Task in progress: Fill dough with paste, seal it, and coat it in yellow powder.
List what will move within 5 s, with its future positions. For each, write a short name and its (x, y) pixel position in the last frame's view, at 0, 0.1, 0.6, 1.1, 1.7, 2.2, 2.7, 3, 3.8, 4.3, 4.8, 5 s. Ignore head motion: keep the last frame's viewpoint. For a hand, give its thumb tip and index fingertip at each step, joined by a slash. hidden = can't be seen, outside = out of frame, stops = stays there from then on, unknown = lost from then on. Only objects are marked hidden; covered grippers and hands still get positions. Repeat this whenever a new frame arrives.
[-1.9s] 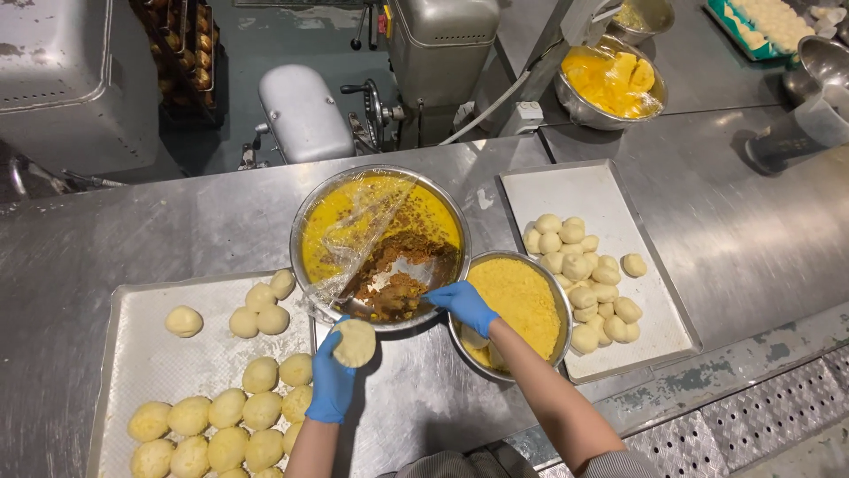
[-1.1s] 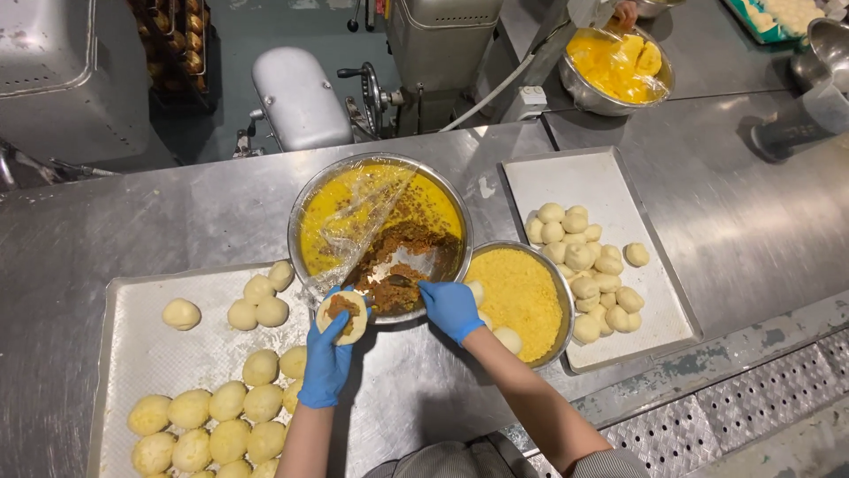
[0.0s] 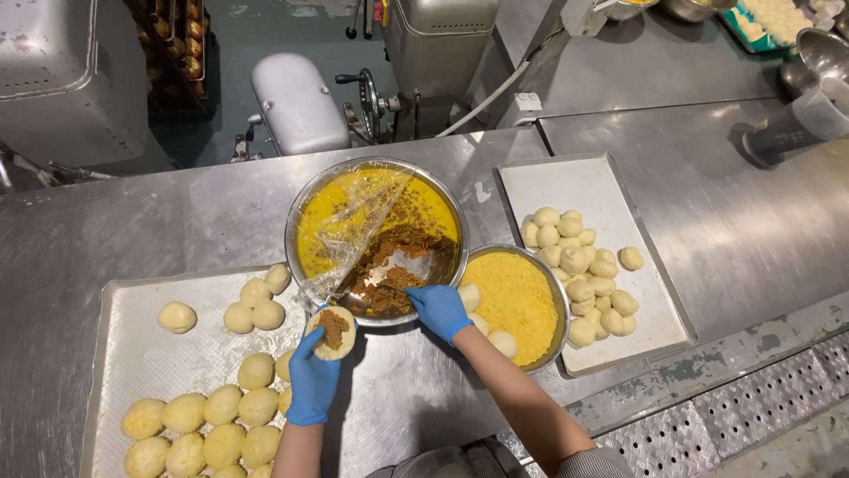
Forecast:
dough piece filled with paste: (330, 332) (326, 336) (334, 318) (369, 285) (356, 329) (444, 367) (512, 387) (530, 412) (550, 430) (525, 431) (527, 446) (544, 427)
left hand: (318, 334)/(327, 315) (313, 336)/(323, 315) (321, 317)/(328, 296) (348, 281)/(359, 266) (359, 328)/(354, 301) (449, 365)/(446, 332) (521, 400)/(524, 360) (537, 418)/(541, 377) (553, 429)/(568, 389) (520, 424)/(535, 379) (536, 423)/(538, 405) (541, 440)/(553, 413)
right hand: (412, 298)/(406, 288) (413, 302)/(405, 293) (423, 297)/(416, 291) (422, 314)/(421, 293) (422, 324)/(435, 281) (558, 406)/(557, 372) (540, 409)/(552, 395) (563, 433)/(573, 422) (565, 440)/(558, 415) (554, 446)/(553, 417) (554, 458)/(551, 440) (565, 446)/(571, 421)

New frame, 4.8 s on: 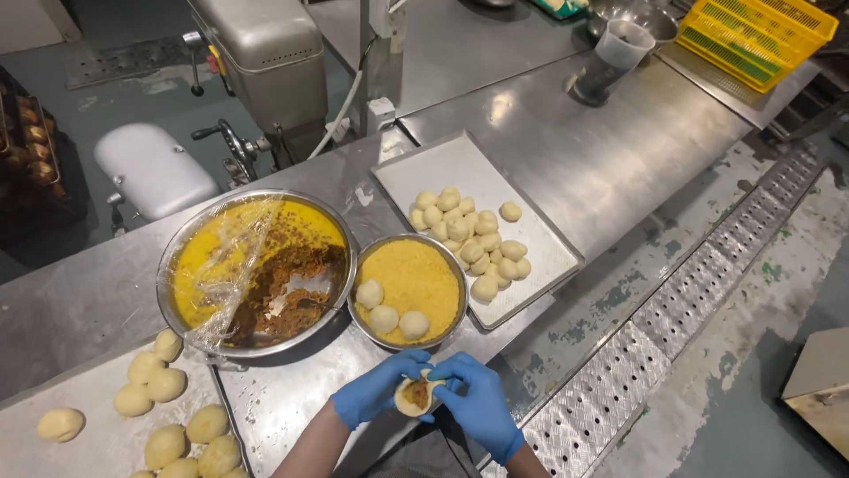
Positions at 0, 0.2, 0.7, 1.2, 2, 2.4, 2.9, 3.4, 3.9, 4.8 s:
dough piece filled with paste: (417, 394) (426, 371) (424, 369) (427, 352) (427, 361) (427, 359) (427, 362) (435, 371) (445, 376) (437, 369)
left hand: (419, 371)/(429, 358) (424, 383)/(437, 358) (426, 383)/(428, 353) (424, 353)/(424, 340) (417, 363)/(423, 346) (422, 366)/(424, 346) (420, 362)/(420, 328) (439, 364)/(434, 332) (434, 348)/(460, 345) (429, 325)/(450, 343)
right hand: (436, 393)/(431, 379) (446, 380)/(446, 356) (440, 383)/(433, 370) (441, 367)/(437, 352) (435, 370)/(435, 345) (435, 362)/(434, 343) (433, 371)/(437, 364) (446, 374)/(443, 351) (451, 367)/(449, 348) (447, 383)/(438, 352)

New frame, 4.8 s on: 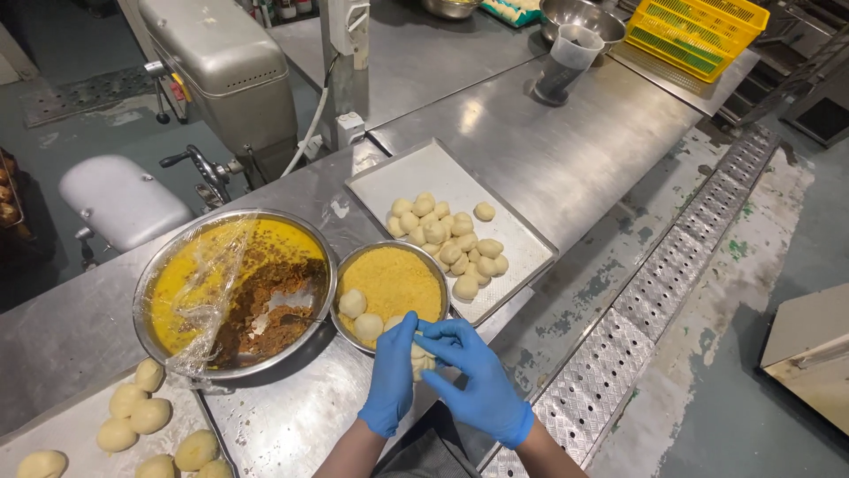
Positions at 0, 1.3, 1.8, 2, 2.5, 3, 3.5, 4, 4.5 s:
dough piece filled with paste: (421, 356) (419, 329) (418, 347) (426, 353) (396, 387) (420, 308) stops
pale dough piece: (149, 376) (149, 376) (149, 376) (149, 376) (149, 376) (149, 376) (149, 376) (149, 376) (99, 396)
left hand: (410, 317)/(432, 333) (385, 315)/(406, 299) (405, 331)/(417, 315) (419, 346)/(422, 317) (350, 354)/(387, 330) (242, 422)/(264, 415) (72, 428)/(67, 423) (119, 411)/(111, 404) (102, 396)/(81, 392)
right hand: (432, 369)/(419, 339) (422, 386)/(421, 338) (424, 384)/(418, 360) (455, 337)/(441, 318) (392, 381)/(379, 362) (424, 316)/(408, 296) (324, 415)/(311, 404) (329, 412)/(314, 408) (335, 412)/(320, 408)

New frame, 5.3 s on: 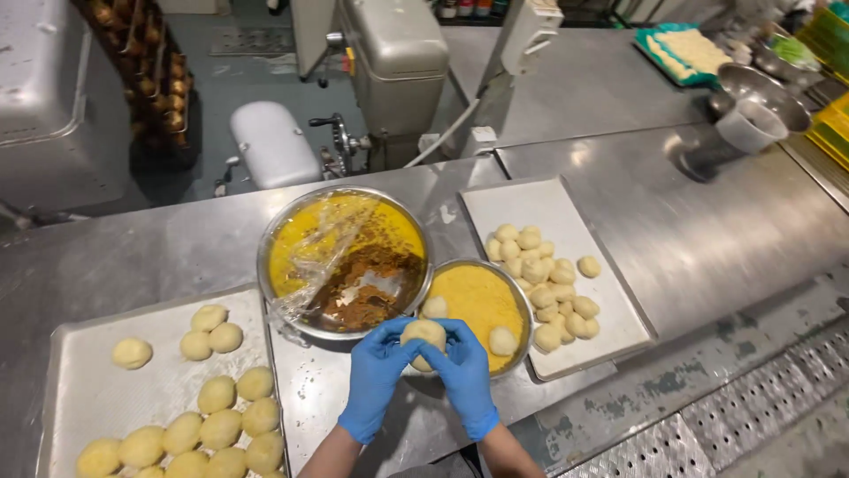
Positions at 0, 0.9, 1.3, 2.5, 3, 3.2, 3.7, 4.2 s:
pale dough piece: (423, 341) (531, 408) (540, 406) (542, 386) (531, 406) (521, 409) (513, 396) (521, 390)
left hand: (413, 342)/(409, 323) (545, 395)/(535, 395) (544, 415)/(541, 392) (544, 396)/(545, 383) (536, 409)/(536, 392) (534, 400)/(535, 390) (505, 370)/(505, 364) (520, 390)/(521, 374)
right hand: (433, 350)/(434, 326) (569, 385)/(552, 391) (581, 384)/(583, 369) (599, 369)/(563, 382) (582, 378)/(556, 387) (563, 371)/(551, 384) (535, 379)/(532, 381) (540, 399)/(543, 387)

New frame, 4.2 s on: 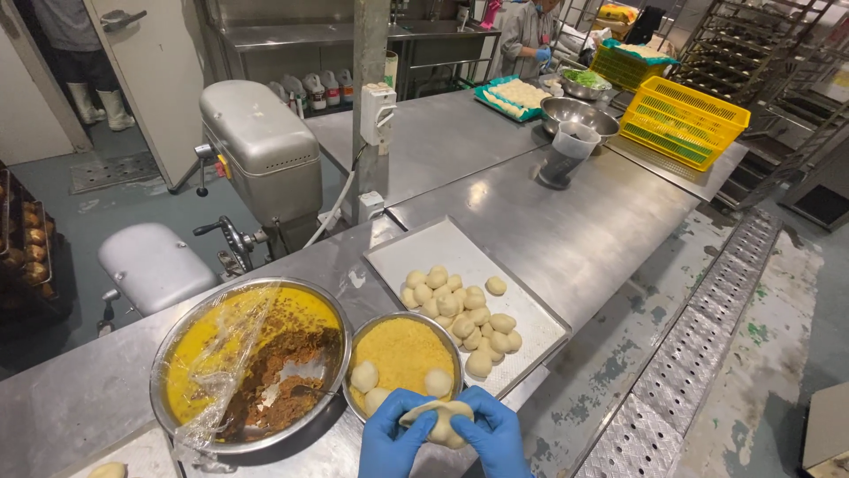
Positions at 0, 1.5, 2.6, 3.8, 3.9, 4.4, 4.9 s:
pale dough piece: (440, 421) (455, 395) (453, 400) (425, 394) (423, 392) (441, 423) (426, 410)
left hand: (431, 420)/(431, 404) (449, 384)/(444, 373) (442, 363)/(435, 385) (400, 358)/(432, 368) (413, 368)/(430, 363) (436, 399)/(434, 378) (421, 405)/(423, 390)
right hand: (454, 422)/(454, 410) (470, 384)/(469, 383) (468, 372)/(463, 380) (445, 420)/(437, 396) (447, 422)/(438, 392) (442, 389)/(444, 386) (437, 387)/(441, 371)

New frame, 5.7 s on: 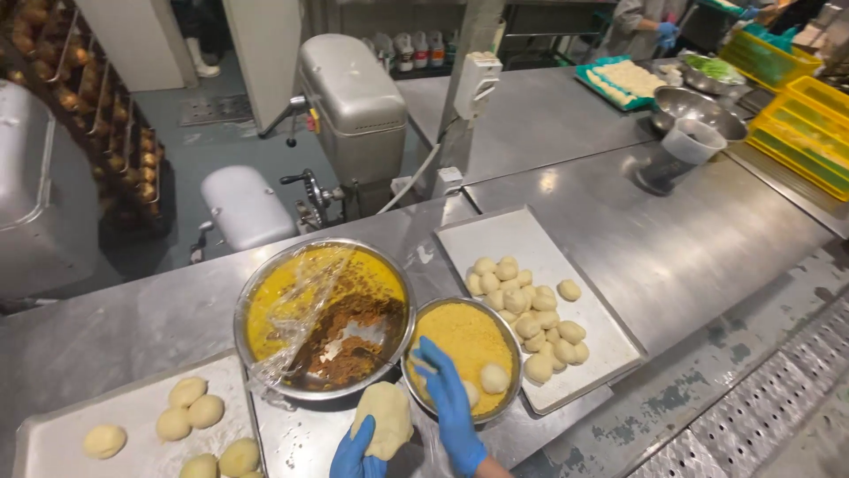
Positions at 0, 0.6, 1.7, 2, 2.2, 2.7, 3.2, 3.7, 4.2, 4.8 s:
pale dough piece: (382, 418) (283, 418) (287, 418) (283, 418) (283, 419) (284, 418) (282, 418) (279, 420) (327, 361) (319, 352)
metal spoon: hidden (353, 369) (359, 342) (358, 343) (360, 341) (368, 338) (365, 344) (371, 352) (367, 327) (357, 341)
left hand: (366, 420)/(378, 397) (265, 426)/(274, 406) (256, 432)/(274, 412) (254, 433)/(274, 413) (253, 432)/(275, 413) (255, 432)/(276, 412) (251, 432)/(274, 411) (250, 433)/(270, 412) (301, 360)/(322, 347) (304, 354)/(310, 339)
right hand: (425, 379)/(421, 348) (367, 366)/(377, 368) (370, 344)/(377, 349) (373, 349)/(376, 350) (384, 344)/(376, 340) (391, 337)/(375, 333) (384, 341)/(371, 338) (386, 345)/(383, 346) (383, 342)/(377, 336) (374, 357)/(363, 338)

